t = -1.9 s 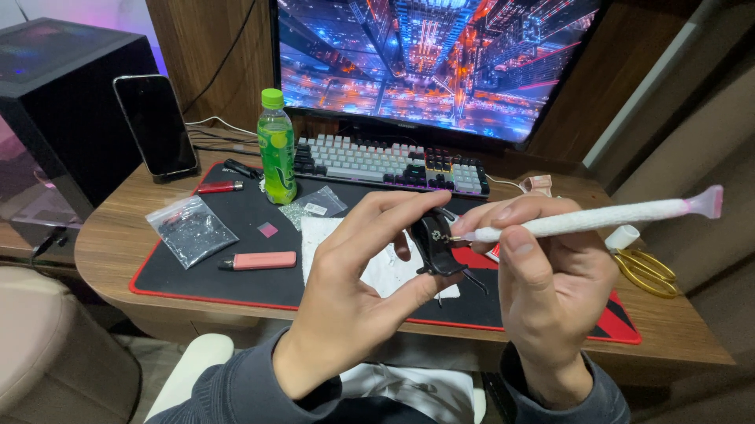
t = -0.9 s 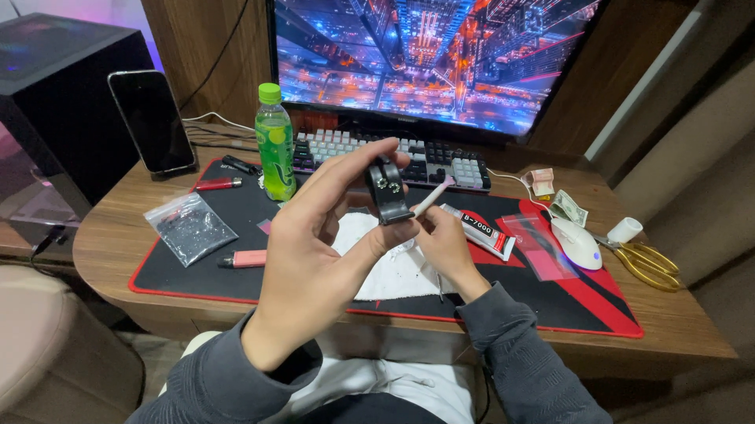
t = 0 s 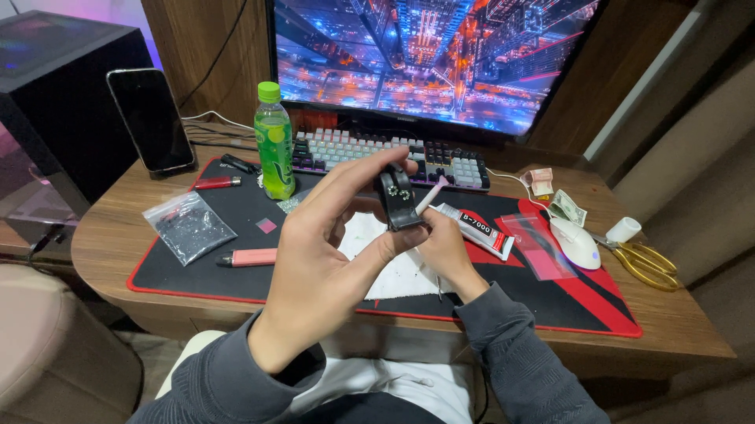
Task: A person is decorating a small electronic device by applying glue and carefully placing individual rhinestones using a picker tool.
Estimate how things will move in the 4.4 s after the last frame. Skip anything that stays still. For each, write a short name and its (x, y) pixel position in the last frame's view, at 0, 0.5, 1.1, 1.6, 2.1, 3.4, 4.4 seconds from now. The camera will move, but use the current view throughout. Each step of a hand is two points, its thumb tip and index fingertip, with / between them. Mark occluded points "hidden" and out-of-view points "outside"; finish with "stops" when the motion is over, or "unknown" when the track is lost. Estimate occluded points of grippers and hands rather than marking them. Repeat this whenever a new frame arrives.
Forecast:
small black device with rhinestones: (399, 198) (429, 225) (439, 238) (438, 238) (441, 239) (376, 175) (346, 153)
white and pink rhinestone picker pen: (423, 204) (610, 199) (609, 242) (608, 245) (615, 237) (416, 246) (416, 246)
left hand: (417, 225)/(403, 150) (452, 257)/(439, 180) (437, 264)/(444, 191) (436, 264)/(445, 191) (457, 270)/(451, 194) (399, 209)/(379, 137) (366, 178)/(346, 127)
right hand: (410, 229)/(400, 219) (529, 202)/(522, 198) (511, 232)/(510, 231) (503, 233)/(505, 232) (520, 232)/(518, 234) (444, 219)/(444, 204) (523, 203)/(534, 207)

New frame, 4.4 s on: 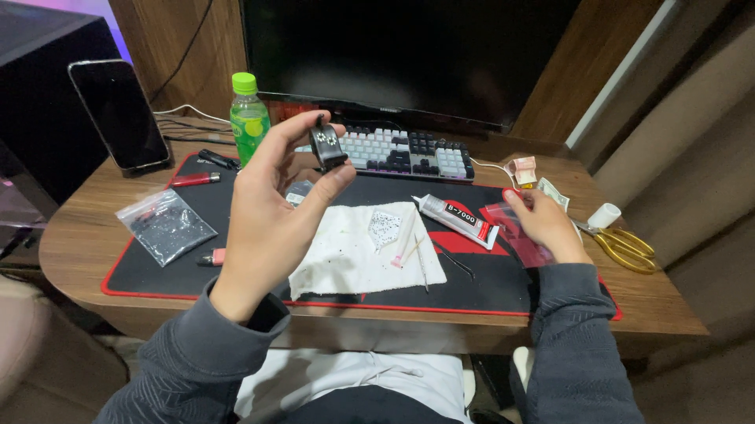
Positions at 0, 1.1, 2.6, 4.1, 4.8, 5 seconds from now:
small black device with rhinestones: (327, 145) (206, 115) (238, 125) (426, 289) (426, 304) (425, 304)
black curved tweezers: (455, 261) (455, 261) hidden (586, 302) (575, 323) (573, 323)
white computer mouse: (554, 226) (538, 225) (555, 235) stops
left hand: (348, 171)/(326, 118) (227, 137)/(208, 94) (260, 159)/(239, 88) (433, 340)/(460, 239) (432, 358)/(462, 253) (430, 361)/(461, 255)
right hand: (507, 191)/(518, 195) (500, 195)/(514, 205) (442, 241)/(436, 240) (547, 303)/(572, 286) (533, 309)/(539, 306) (533, 310)/(537, 306)

